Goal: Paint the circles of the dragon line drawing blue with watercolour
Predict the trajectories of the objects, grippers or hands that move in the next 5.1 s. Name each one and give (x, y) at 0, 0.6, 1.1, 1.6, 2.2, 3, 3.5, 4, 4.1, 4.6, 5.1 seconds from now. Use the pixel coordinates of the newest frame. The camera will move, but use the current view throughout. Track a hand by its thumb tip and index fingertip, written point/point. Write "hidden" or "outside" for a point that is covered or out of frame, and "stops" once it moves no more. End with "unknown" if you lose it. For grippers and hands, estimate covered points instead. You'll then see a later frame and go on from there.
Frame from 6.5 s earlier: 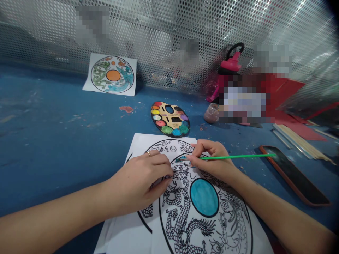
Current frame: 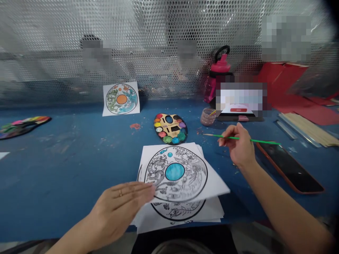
green paintbrush: (242, 139) (227, 139) (237, 123) (221, 102) (214, 104) (203, 108) stops
yellow paintbrush: (216, 111) (216, 111) (216, 111) (216, 111) (216, 111) (223, 104) (224, 99) stops
left hand: (137, 201)/(158, 194) (139, 138)/(145, 147) (137, 135)/(131, 151) (138, 135)/(133, 150) stops
right hand: (236, 123)/(226, 136) (222, 129)/(220, 141) (232, 114)/(235, 127) (213, 102)/(217, 106) (216, 99)/(218, 100) (230, 96)/(226, 102) (226, 93)/(224, 96) (226, 94)/(224, 97) (227, 92)/(225, 96) (227, 92)/(225, 96) (230, 91)/(227, 95)

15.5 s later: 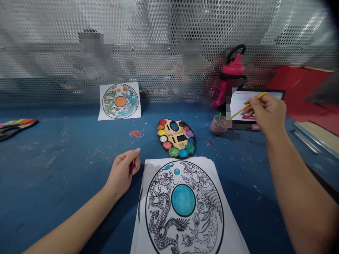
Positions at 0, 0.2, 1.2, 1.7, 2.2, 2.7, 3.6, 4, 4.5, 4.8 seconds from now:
yellow paintbrush: (247, 107) (247, 107) (247, 108) (249, 105) (251, 105) (250, 105) (248, 106) (254, 103) (249, 105) (248, 106)

